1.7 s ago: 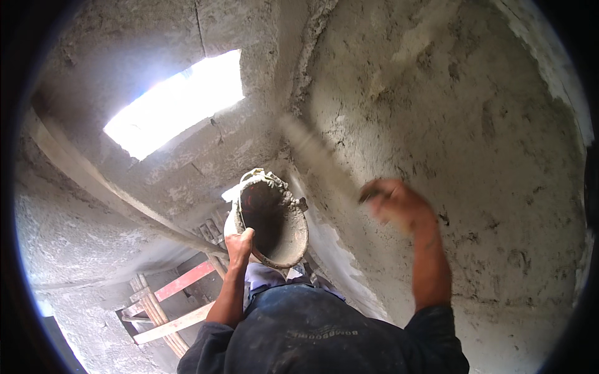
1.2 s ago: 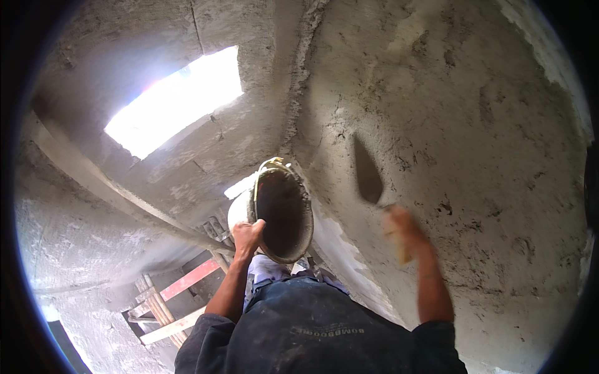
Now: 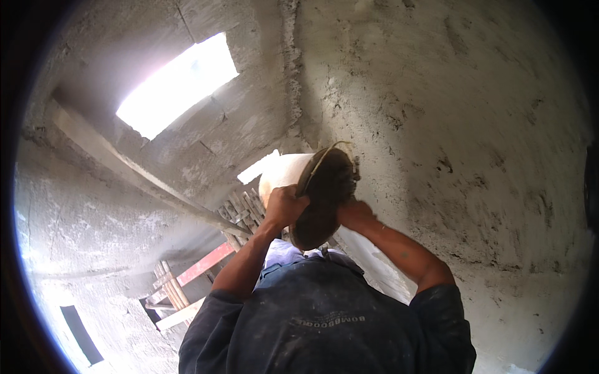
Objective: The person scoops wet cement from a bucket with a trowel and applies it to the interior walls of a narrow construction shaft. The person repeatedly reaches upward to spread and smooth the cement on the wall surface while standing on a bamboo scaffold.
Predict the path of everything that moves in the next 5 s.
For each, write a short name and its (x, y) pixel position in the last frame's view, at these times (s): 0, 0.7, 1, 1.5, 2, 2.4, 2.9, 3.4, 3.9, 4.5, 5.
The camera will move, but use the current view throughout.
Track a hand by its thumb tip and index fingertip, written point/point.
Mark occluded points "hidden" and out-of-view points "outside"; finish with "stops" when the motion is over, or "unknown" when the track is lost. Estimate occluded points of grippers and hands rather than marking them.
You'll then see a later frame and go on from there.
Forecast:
white cement bucket: (309, 194) (295, 197) (279, 209) (270, 213) (302, 198) (307, 193) (291, 174) (266, 190) (260, 190) (299, 167) (305, 171)
pointed trowel with wooden handle: (328, 208) (324, 190) (296, 198) (482, 155) (318, 197) (325, 200) (308, 180) (306, 151) (513, 55) (320, 158) (328, 173)
left hand: (306, 199)/(299, 197) (277, 206)/(279, 209) (260, 218)/(261, 218) (253, 224)/(253, 229) (281, 199)/(277, 203) (291, 197)/(287, 195) (263, 189)/(265, 191) (249, 204)/(250, 212) (244, 203)/(243, 213) (265, 174)/(263, 179) (292, 176)/(284, 175)
right hand: (342, 216)/(345, 214) (348, 214)/(354, 209) (338, 215)/(342, 203) (472, 166)/(478, 162) (324, 215)/(327, 213) (340, 208)/(342, 206) (334, 205)/(339, 196) (356, 166)/(359, 154) (501, 90)/(498, 93) (327, 185)/(329, 174) (342, 178)/(344, 175)

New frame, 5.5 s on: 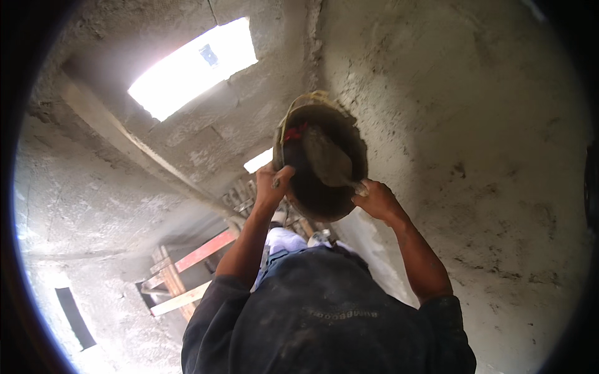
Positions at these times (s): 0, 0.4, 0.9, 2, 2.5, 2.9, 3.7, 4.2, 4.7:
white cement bucket: (320, 159) (300, 186) (300, 176) (331, 178) (315, 179) (281, 170) (283, 152) (277, 154) (293, 153)
pointed trowel with wooden handle: (333, 165) (331, 159) (571, 204) hidden (350, 150) (434, 12) (414, 27) hidden (535, 69)
left hand: (289, 172)/(289, 175) (277, 181)/(277, 183) (274, 184)/(273, 187) (339, 199)/(332, 195) (290, 190)/(289, 194) (260, 185)/(262, 179) (261, 158)/(259, 158) (256, 159)/(254, 156) (269, 157)/(263, 167)
right hand: (355, 199)/(361, 186) (402, 188)/(401, 161) (555, 233)/(553, 217) (352, 212)/(354, 209) (377, 197)/(386, 179) (474, 77)/(454, 67) (430, 44)/(450, 43) unknown

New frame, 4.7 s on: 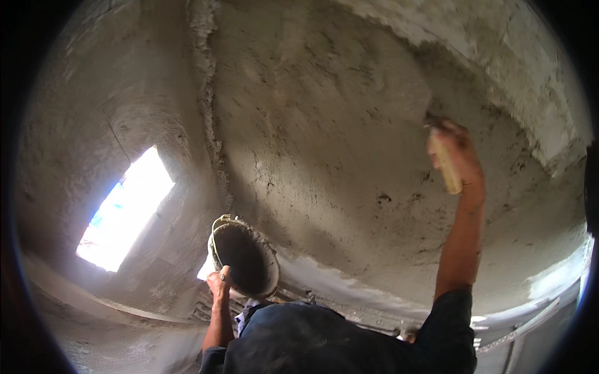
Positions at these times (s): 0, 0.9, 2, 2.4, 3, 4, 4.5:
white cement bucket: (241, 257) (347, 277) (358, 285) (360, 287) (336, 274) (302, 284) (284, 288)
pointed trowel with wooden handle: (417, 101) hidden (325, 313) (349, 306) (357, 292) (418, 286) (389, 326)
left hand: (225, 270)/(224, 280) (328, 272)/(323, 272) (354, 290)/(348, 283) (355, 300)/(349, 295) (318, 274)/(312, 274) (284, 293)/(281, 295) (272, 300)/(271, 304)
right hand: (448, 139)/(440, 132) (342, 299)/(340, 293) (329, 322)/(332, 322) (338, 317)/(345, 316) (363, 317)/(366, 314) (425, 310)/(427, 308) (389, 336)/(389, 339)

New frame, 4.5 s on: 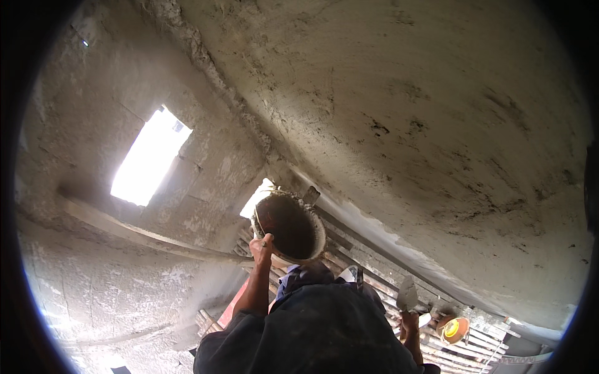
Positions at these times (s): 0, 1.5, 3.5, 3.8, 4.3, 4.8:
white cement bucket: (286, 225) (348, 233) hidden hidden hidden hidden
pointed trowel with wooden handle: (407, 299) (310, 343) outside outside hidden hidden
left hand: (271, 235)/(270, 239) (337, 221)/(331, 212) (322, 233)/(321, 226) (342, 236)/(340, 228) (315, 248)/(314, 244) (306, 253)/(302, 251)
right hand: (402, 312)/(402, 316) (304, 343)/(298, 344) (347, 373)/outside (366, 372)/outside (375, 324)/(374, 321) unknown

